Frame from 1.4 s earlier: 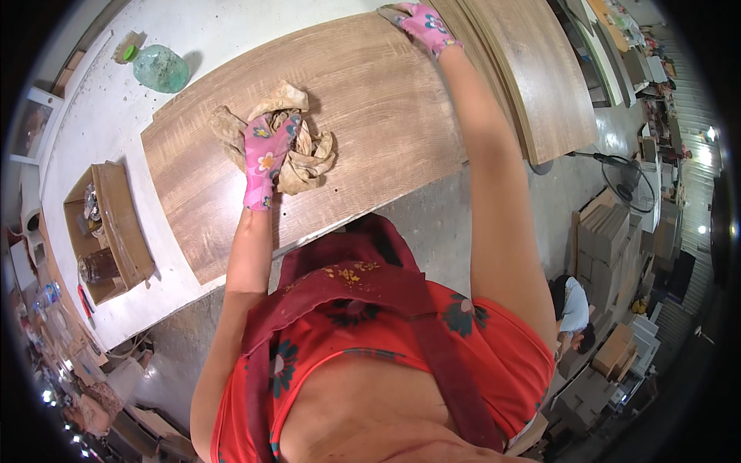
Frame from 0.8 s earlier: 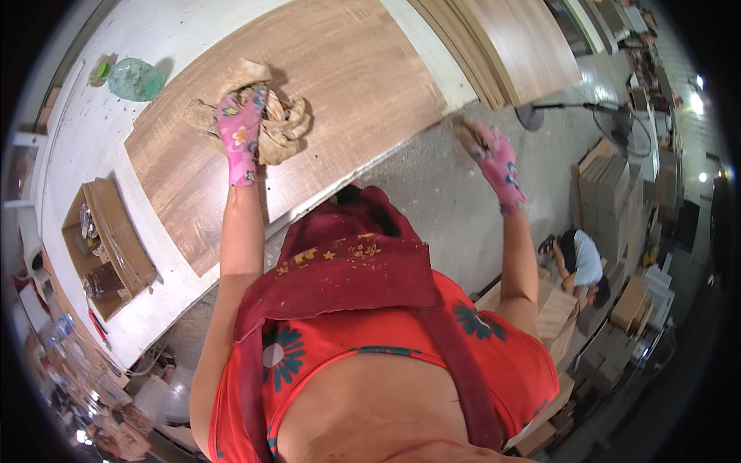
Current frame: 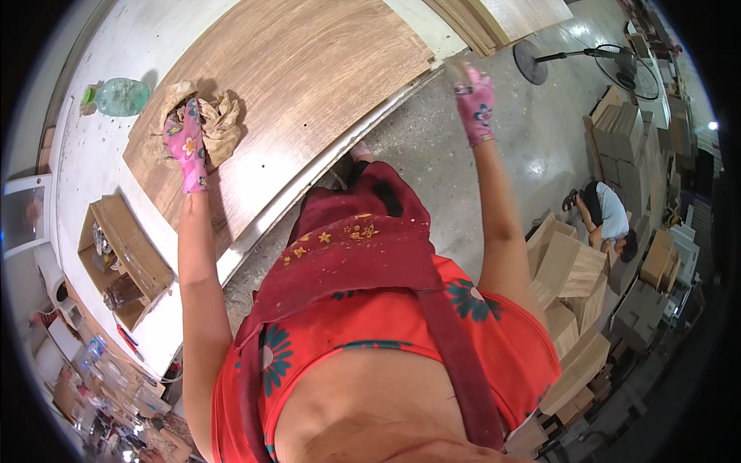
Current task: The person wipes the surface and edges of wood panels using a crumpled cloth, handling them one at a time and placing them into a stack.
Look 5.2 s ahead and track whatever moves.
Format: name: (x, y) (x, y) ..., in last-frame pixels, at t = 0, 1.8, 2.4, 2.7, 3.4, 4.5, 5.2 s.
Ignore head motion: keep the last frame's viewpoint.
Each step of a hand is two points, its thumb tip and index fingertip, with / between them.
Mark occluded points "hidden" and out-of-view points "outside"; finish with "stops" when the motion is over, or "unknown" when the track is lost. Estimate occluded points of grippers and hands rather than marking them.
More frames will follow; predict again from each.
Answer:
crumpled beige cloth: (208, 123) (189, 165) (281, 173) (366, 97) (402, 64) (253, 18) (158, 180)
small sanding block: (459, 74) (440, 79) (422, 41) (441, 46) (297, 130) (302, 84) (323, 74)
left hand: (190, 108)/(185, 103) (165, 152)/(162, 148) (302, 178)/(316, 128) (396, 104)/(414, 59) (437, 60)/(455, 42) outside (137, 175)/(128, 172)
right hand: (454, 85)/(461, 67) (450, 93)/(436, 74) (424, 50)/(429, 32) (444, 59)/(451, 48) (301, 138)/(281, 122) (317, 99)/(299, 72) (330, 82)/(316, 59)

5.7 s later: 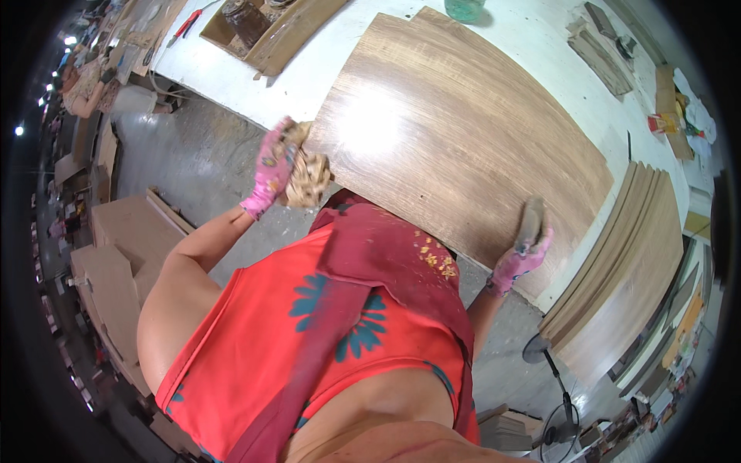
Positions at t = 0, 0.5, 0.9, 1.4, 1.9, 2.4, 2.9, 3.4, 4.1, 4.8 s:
crumpled beige cloth: (303, 171) (334, 115) (309, 96) (421, 88) (617, 191) (616, 264) (582, 313) (489, 147) (494, 117) (503, 159)
small sanding block: (530, 221) (560, 250) (507, 301) (531, 383) (519, 402) (553, 384) (571, 379) (583, 282) (334, 126) (465, 29)
wood-grain panel: (457, 139) (469, 148) (437, 166) (534, 232) (595, 297) (621, 301) (633, 291) (650, 267) stops
left hand: (290, 144)/(285, 118) (334, 84)/(331, 65) (313, 70)/(319, 64) (441, 64)/(451, 53) (646, 188)/(653, 182) (623, 269)/(630, 271) (578, 327)/(590, 334) (511, 137)/(521, 124) (457, 164)/(468, 150) (524, 160)/(534, 146)
right hand: (532, 233)/(547, 215) (558, 259)/(575, 261) (507, 301)/(521, 296) (529, 393)/(541, 389) (517, 405)/(523, 401) (554, 381)/(555, 380) (568, 373)/(571, 376) (587, 283)/(595, 276) (354, 137)/(335, 120) (466, 33)/(471, 24)

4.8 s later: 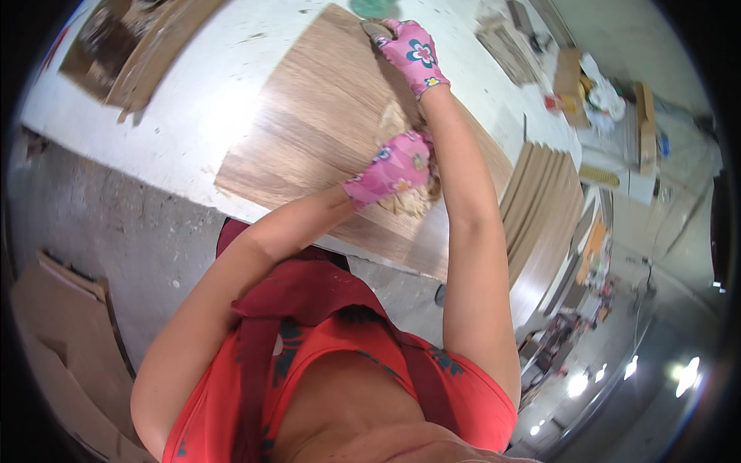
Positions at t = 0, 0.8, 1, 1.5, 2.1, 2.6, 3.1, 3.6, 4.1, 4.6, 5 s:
crumpled beige cloth: (408, 171) (408, 172) (404, 170) (397, 165) (400, 158) (339, 85) (338, 105) (340, 101) (325, 80) (315, 193) (436, 250)
small sanding block: (376, 30) (514, 171) (506, 175) (444, 289) (399, 270) (439, 283) (343, 246) (208, 163) (452, 285) (456, 256) (459, 266)
left hand: (430, 172)/(441, 158) (423, 164)/(439, 154) (419, 159)/(435, 149) (418, 149)/(426, 134) (423, 142)/(431, 128) (357, 65)/(367, 52) (350, 67)/(360, 46) (349, 74)/(363, 50) (338, 60)/(352, 44) (295, 214)/(348, 207) (420, 269)/(454, 262)
right hand: (378, 36)/(383, 23) (516, 177)/(516, 169) (506, 181)/(512, 173) (438, 296)/(449, 285) (383, 269)/(406, 266) (427, 284)/(446, 286) (334, 260)/(346, 242) (211, 191)/(213, 176) (446, 292)/(461, 283) (451, 260)/(466, 258) (458, 272)/(465, 270)

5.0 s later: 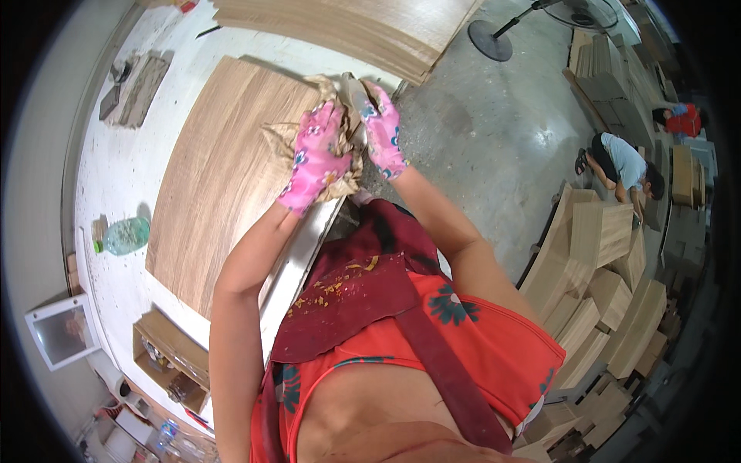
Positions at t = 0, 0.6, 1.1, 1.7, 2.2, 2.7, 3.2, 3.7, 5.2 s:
crumpled beige cloth: (322, 139) (343, 109) (291, 75) (192, 136) (159, 251) (189, 291) (283, 353) (232, 329) (207, 420)
small sanding block: (354, 95) (309, 194) (260, 202) (266, 186) (276, 177) (279, 168) (281, 114) (283, 93) (418, 15)
wood-grain panel: (243, 179) (243, 179) (243, 179) (243, 179) (243, 179) (243, 179) (252, 201) (254, 210) (285, 276)
left hand: (351, 153)/(341, 109) (358, 86)/(362, 69) (289, 51)/(292, 35) (175, 129)/(169, 118) (145, 256)/(141, 251) (184, 309)/(180, 303) (273, 359)/(264, 359) (200, 320)/(201, 314) (219, 416)/(207, 425)
right hand: (360, 99)/(364, 83) (328, 214)/(305, 184) (278, 210)/(253, 192) (281, 193)/(262, 177) (285, 181)/(271, 163) (280, 173)/(274, 151) (277, 115)/(273, 92) (283, 96)/(285, 75) (458, 51)/(403, 5)

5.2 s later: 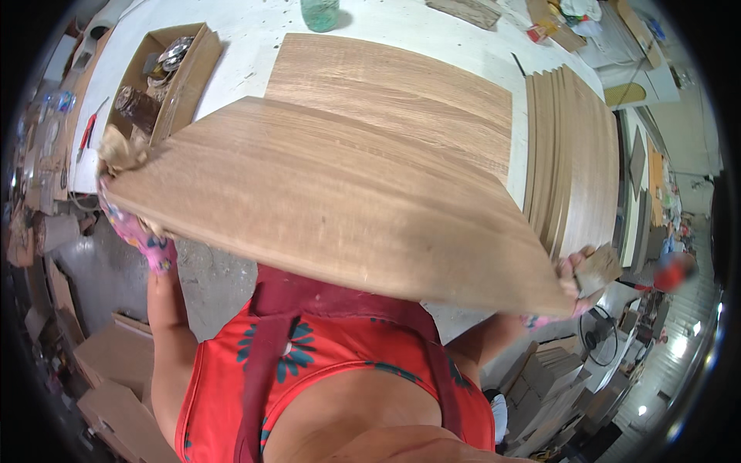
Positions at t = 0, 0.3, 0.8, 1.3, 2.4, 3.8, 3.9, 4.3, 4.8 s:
crumpled beige cloth: (125, 162) (226, 240) (265, 177) (359, 131) (390, 145) (395, 142) (392, 141) (402, 134) (402, 143)
small sanding block: (596, 271) (550, 251) (534, 216) (237, 190) (416, 67) (387, 57) (384, 57) (524, 113) (502, 176)
wood-grain panel: (342, 203) (366, 172) (398, 144) (384, 144) stops
left hand: (140, 179)/(115, 163) (198, 209)/(193, 196) (257, 145)/(261, 118) (329, 182)/(318, 156) (426, 147)/(440, 133) (421, 151)/(439, 140) (418, 148)/(436, 138) (428, 153)/(446, 143) (426, 148)/(442, 140)
right hand: (588, 299)/(596, 256) (554, 269)/(554, 241) (540, 222)/(546, 203) (254, 196)/(233, 181) (410, 69)/(412, 57) (390, 74)/(389, 67) (389, 75)/(387, 67) (521, 118)/(525, 109) (501, 186)/(508, 173)

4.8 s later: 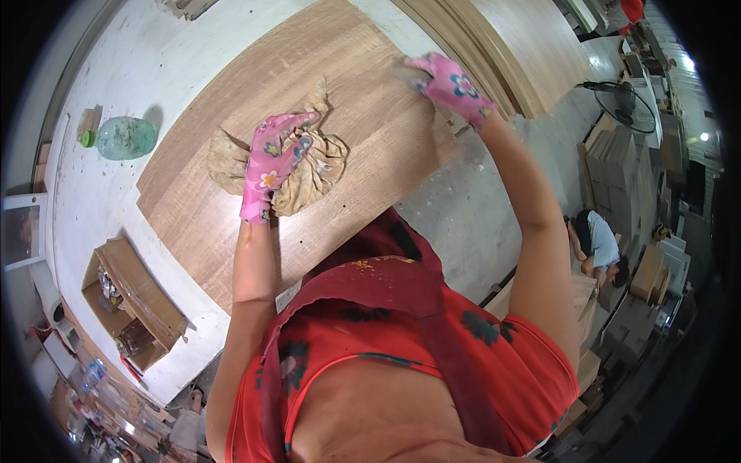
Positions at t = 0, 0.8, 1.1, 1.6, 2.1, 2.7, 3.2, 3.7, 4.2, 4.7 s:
crumpled beige cloth: (289, 162) (288, 158) (290, 159) (291, 160) (287, 159) (288, 159) (205, 222) (220, 222) (206, 224) (275, 277)
small sanding block: (406, 73) (381, 49) (359, 23) (456, 149) (368, 213) (421, 167) (374, 204) (243, 327) (387, 184) (420, 71)
left hand: (311, 140)/(315, 117) (310, 142)/(312, 117) (311, 142)/(313, 118) (305, 133)/(307, 107) (297, 129)/(298, 105) (302, 126)/(301, 105) (206, 191)/(193, 172) (202, 186)/(191, 170) (197, 192)/(185, 177) (293, 271)/(275, 232)
right hand: (414, 83)/(409, 64) (377, 58)/(382, 41) (369, 38)/(365, 21) (461, 161)/(466, 138) (378, 224)/(378, 205) (410, 181)/(423, 162) (389, 218)/(374, 210) (257, 326)/(255, 328) (401, 192)/(380, 187) (431, 86)/(428, 62)

